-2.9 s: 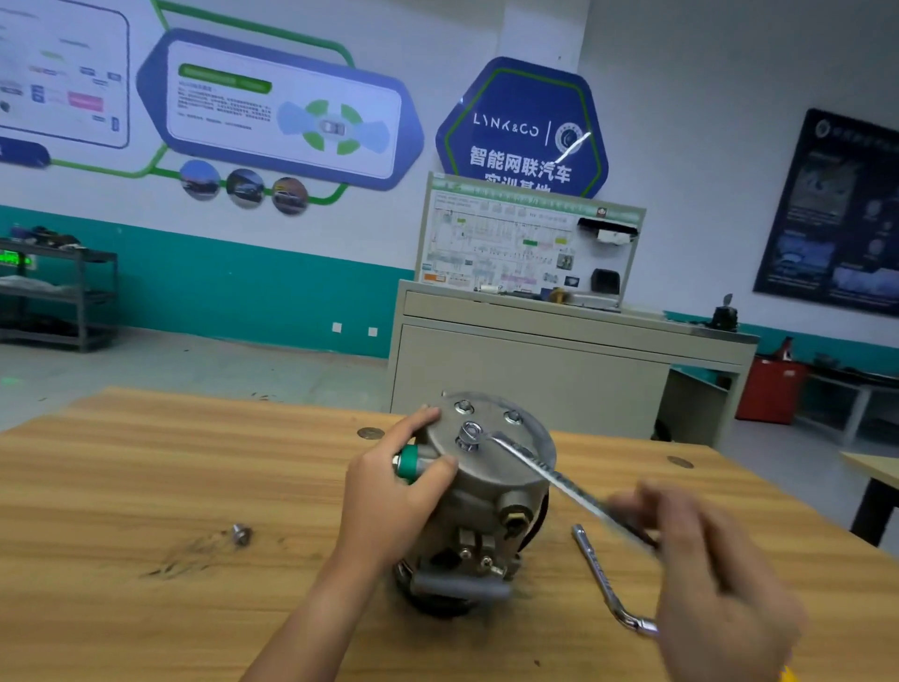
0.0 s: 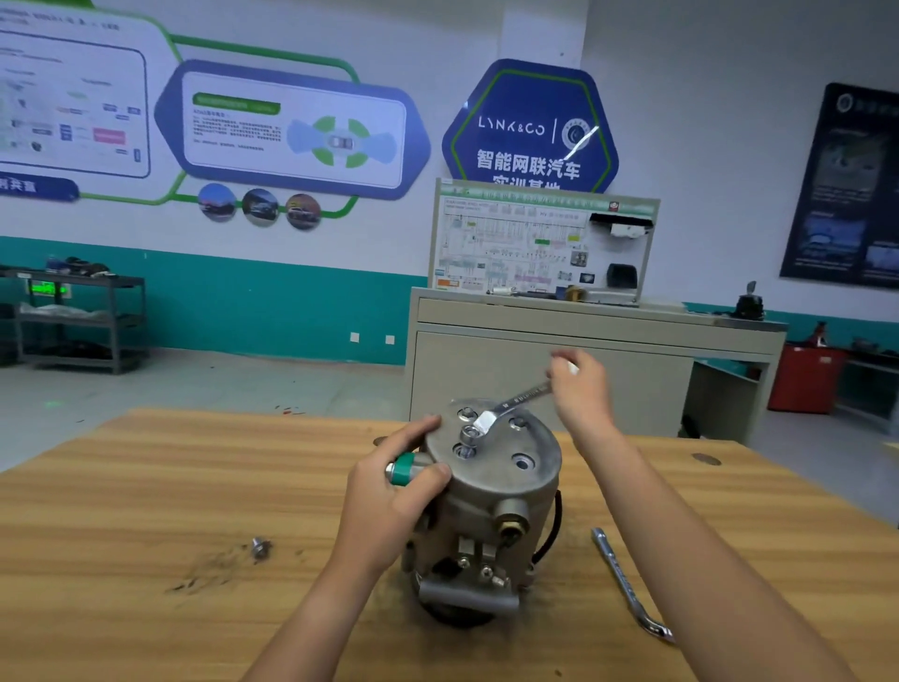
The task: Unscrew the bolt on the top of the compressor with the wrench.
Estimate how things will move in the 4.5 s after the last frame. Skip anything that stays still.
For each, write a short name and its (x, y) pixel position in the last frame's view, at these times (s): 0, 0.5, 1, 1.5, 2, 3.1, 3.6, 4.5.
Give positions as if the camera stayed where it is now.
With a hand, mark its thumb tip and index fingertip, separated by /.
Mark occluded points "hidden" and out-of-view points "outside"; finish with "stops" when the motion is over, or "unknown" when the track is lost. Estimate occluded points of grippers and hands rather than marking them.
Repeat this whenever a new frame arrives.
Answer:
silver ring wrench: (523, 398) (522, 439) (521, 535) (585, 485) (573, 481) (575, 481) (561, 451) (568, 456)
grey metal compressor: (480, 509) (472, 522) (473, 518) (479, 519) (473, 514) (473, 514) (487, 513) (499, 513)
short silver bolt: (466, 446) (461, 451) (449, 461) (461, 448) (311, 424) hidden (249, 558) (249, 558)
left hand: (445, 471)/(446, 419) (439, 469)/(445, 450) (435, 465)/(432, 425) (474, 448)/(472, 424) (324, 435)/(325, 410) (381, 472)/(354, 431) (486, 477)/(447, 417) (482, 476)/(443, 414)
right hand: (559, 359)/(548, 349) (326, 369)/(281, 329) (515, 547)/(505, 571) (626, 485)/(615, 480) (612, 485)/(605, 477) (609, 489)/(608, 475) (590, 446)/(608, 440) (598, 454)/(572, 452)

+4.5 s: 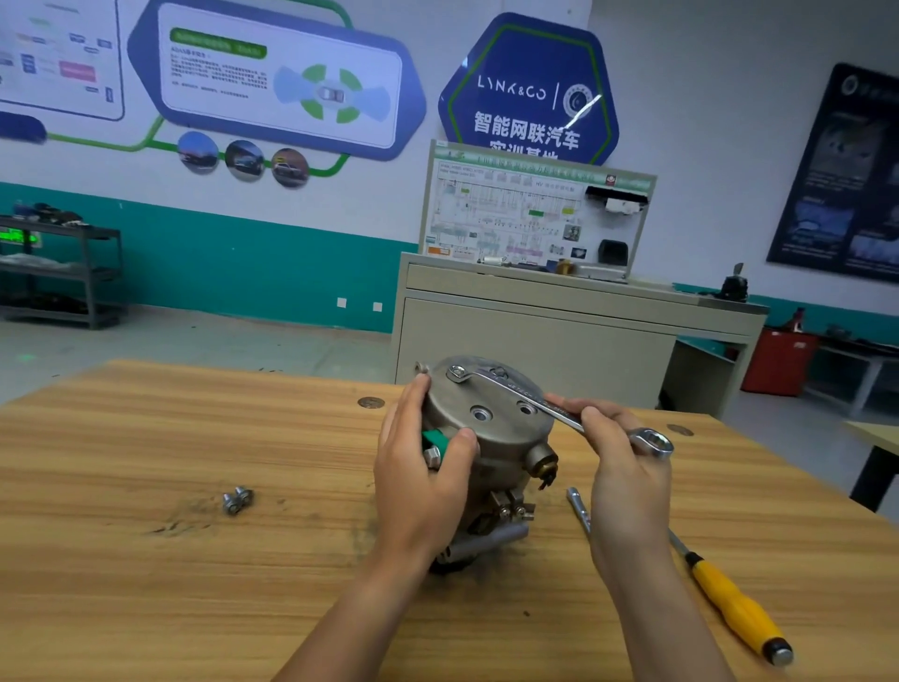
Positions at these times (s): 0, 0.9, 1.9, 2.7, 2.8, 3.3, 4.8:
silver ring wrench: (551, 409) (529, 409) (323, 304) (476, 337) (416, 272) (532, 404) (467, 345)
grey metal compressor: (480, 464) (463, 465) (463, 469) (465, 459) (461, 463) (452, 463) (473, 464)
short silver bolt: (457, 374) (447, 375) hidden (470, 370) (468, 368) (445, 357) (463, 373)
left hand: (465, 427)/(429, 367) (465, 434)/(421, 369) (454, 418)/(440, 389) (449, 419)/(435, 365) (454, 418)/(437, 367) (430, 420)/(403, 389) (456, 414)/(429, 413)
right hand: (580, 409)/(555, 405) (551, 420)/(541, 417) (297, 365)/(322, 287) (431, 289)/(464, 319) (370, 321)/(404, 276) (581, 421)/(563, 403) (425, 289)/(464, 272)

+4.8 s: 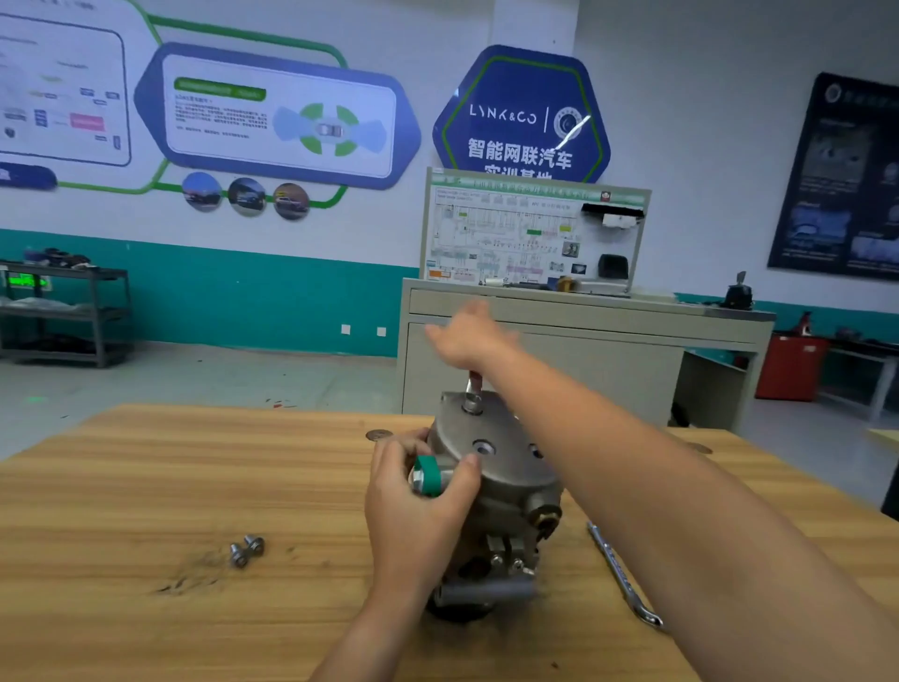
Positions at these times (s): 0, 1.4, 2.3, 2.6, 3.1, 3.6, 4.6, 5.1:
silver ring wrench: (475, 377) (454, 464) (339, 464) (552, 407) (391, 322) (548, 412) (557, 408) (349, 332)
grey metal compressor: (489, 506) (477, 477) (491, 496) (475, 505) (486, 510) (472, 506) (483, 509) (483, 517)
short silver bolt: (472, 406) (447, 405) (462, 409) (450, 406) (447, 407) (444, 407) (457, 405) (456, 405)
left hand: (468, 455)/(440, 456) (439, 462)/(411, 464) (431, 460)/(434, 461) (442, 462)/(413, 463) (472, 466)/(439, 456) (436, 459)/(408, 467) (446, 460)/(422, 458) (462, 457)/(431, 453)
right hand: (430, 323)/(468, 303) (379, 510)/(376, 517) (294, 446)/(328, 448) (606, 375)/(628, 358) (402, 346)/(392, 313) (579, 391)/(565, 396) (581, 389)/(575, 379) (365, 337)/(342, 325)

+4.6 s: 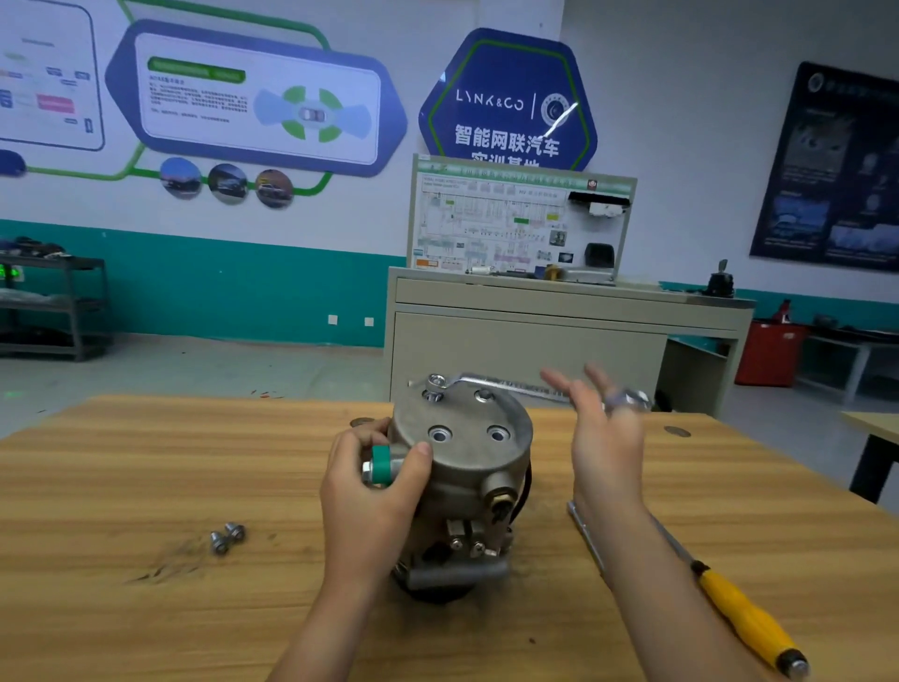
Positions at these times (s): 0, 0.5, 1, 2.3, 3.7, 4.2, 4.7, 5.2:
silver ring wrench: (534, 391) (327, 318) (534, 403) (402, 470) (555, 427) (550, 430) (570, 432) (584, 443)
short silver bolt: (435, 389) (434, 389) (432, 388) (429, 385) (419, 385) (260, 457) (119, 520) (196, 548)
left hand: (423, 443)/(399, 442) (439, 440)/(409, 437) (397, 434)/(390, 429) (410, 456)/(393, 434) (422, 377)/(433, 370) (353, 306)/(353, 293) (120, 527)/(131, 515) (196, 556)/(215, 513)
right hand: (557, 372)/(552, 363) (343, 323)/(320, 311) (578, 393)/(589, 379) (391, 468)/(375, 461) (564, 422)/(544, 420) (558, 423)/(534, 425) (576, 415)/(553, 417) (587, 438)/(566, 431)

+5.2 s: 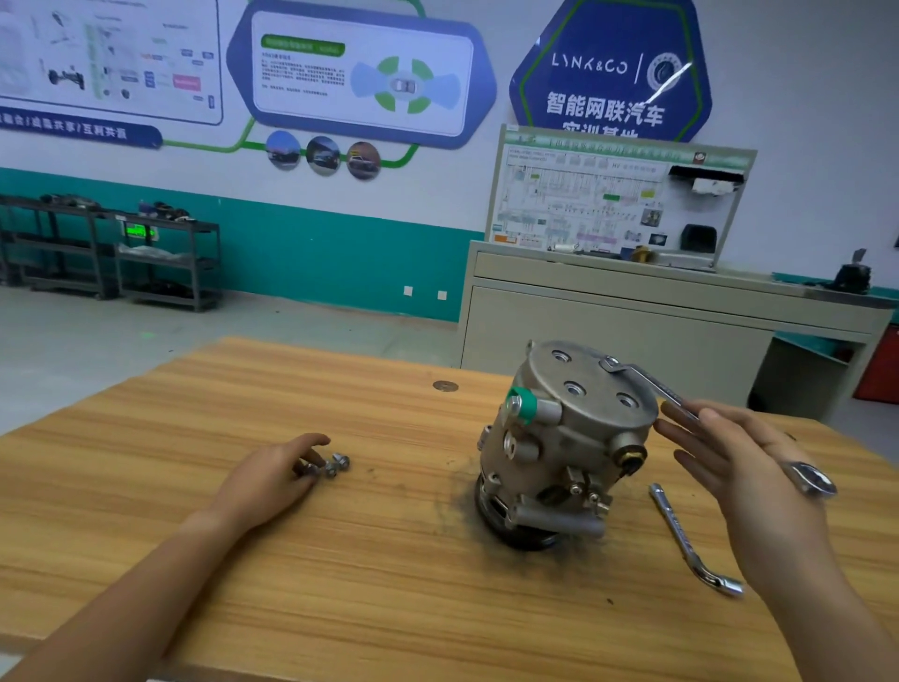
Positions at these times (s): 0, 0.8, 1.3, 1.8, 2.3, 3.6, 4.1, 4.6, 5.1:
silver ring wrench: (695, 416) (663, 406) (672, 397) (636, 337) (557, 380) (673, 350) (548, 375) (657, 340) (651, 359)
grey metal compressor: (562, 447) (555, 442) (562, 438) (549, 437) (564, 452) (555, 437) (547, 430) (548, 438) (565, 447)
short silver bolt: (610, 366) (606, 355) (607, 348) (590, 367) (628, 346) (598, 363) (605, 341) (578, 362) (618, 358)
left hand: (312, 475)/(327, 443) (549, 421)/(507, 347) (542, 414)/(520, 365) (508, 396)/(520, 355) (580, 363)/(507, 324) (516, 398)/(522, 358) (499, 403)/(498, 392) (507, 404)/(512, 365) (543, 398)/(536, 396)
right hand: (698, 412)/(676, 402) (664, 405)/(639, 396) (667, 396)/(643, 394) (649, 308)/(648, 313) (460, 384)/(462, 331) (695, 314)/(683, 312) (410, 394)/(392, 356) (713, 296)/(720, 286) (429, 318)/(445, 276)

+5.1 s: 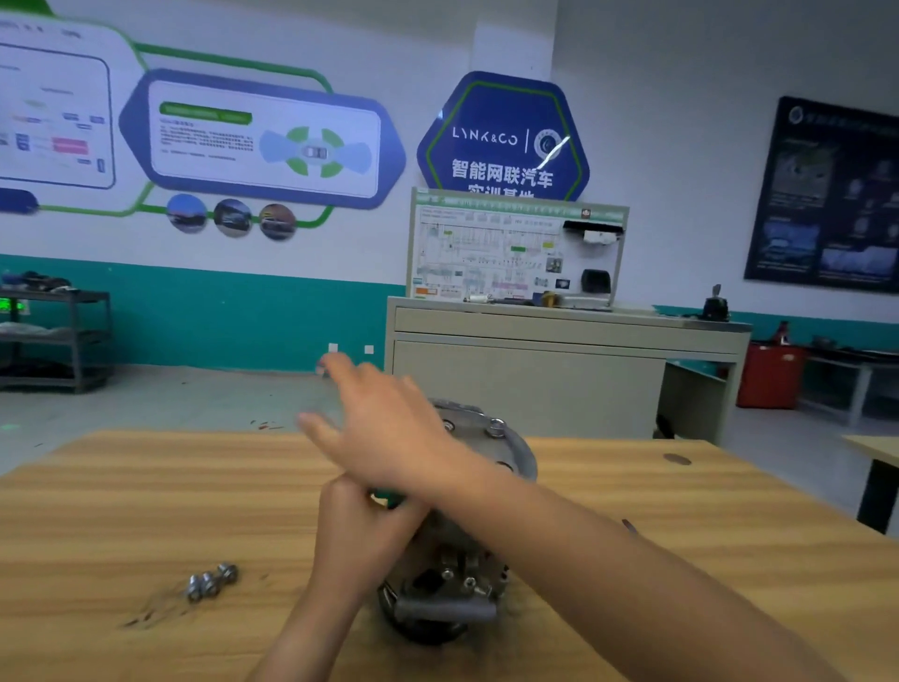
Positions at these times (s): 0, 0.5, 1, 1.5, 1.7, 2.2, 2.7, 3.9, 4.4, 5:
silver ring wrench: (530, 423) (496, 487) (573, 447) (462, 441) (408, 438) (543, 389) (385, 479) (581, 426) (396, 440) (485, 378)
short silver bolt: (496, 429) (476, 432) (469, 428) (475, 429) (478, 430) (492, 426) (486, 428) (481, 430) (476, 431) (484, 430)
left hand: (428, 479)/(424, 476) (402, 480)/(402, 443) (394, 485)/(390, 444) (425, 476)/(420, 439) (397, 498)/(401, 485) (422, 470)/(415, 429) (381, 471)/(380, 446) (398, 465)/(400, 430) (384, 493)/(387, 469) (400, 475)/(401, 437)
right hand: (303, 407)/(322, 358) (486, 551)/(495, 582) (635, 439)/(627, 410) (410, 363)/(397, 308) (266, 473)/(314, 440) (571, 356)/(593, 348) (287, 499)/(350, 497) (613, 408)/(589, 414) (295, 458)/(325, 459) (473, 354)/(470, 362)

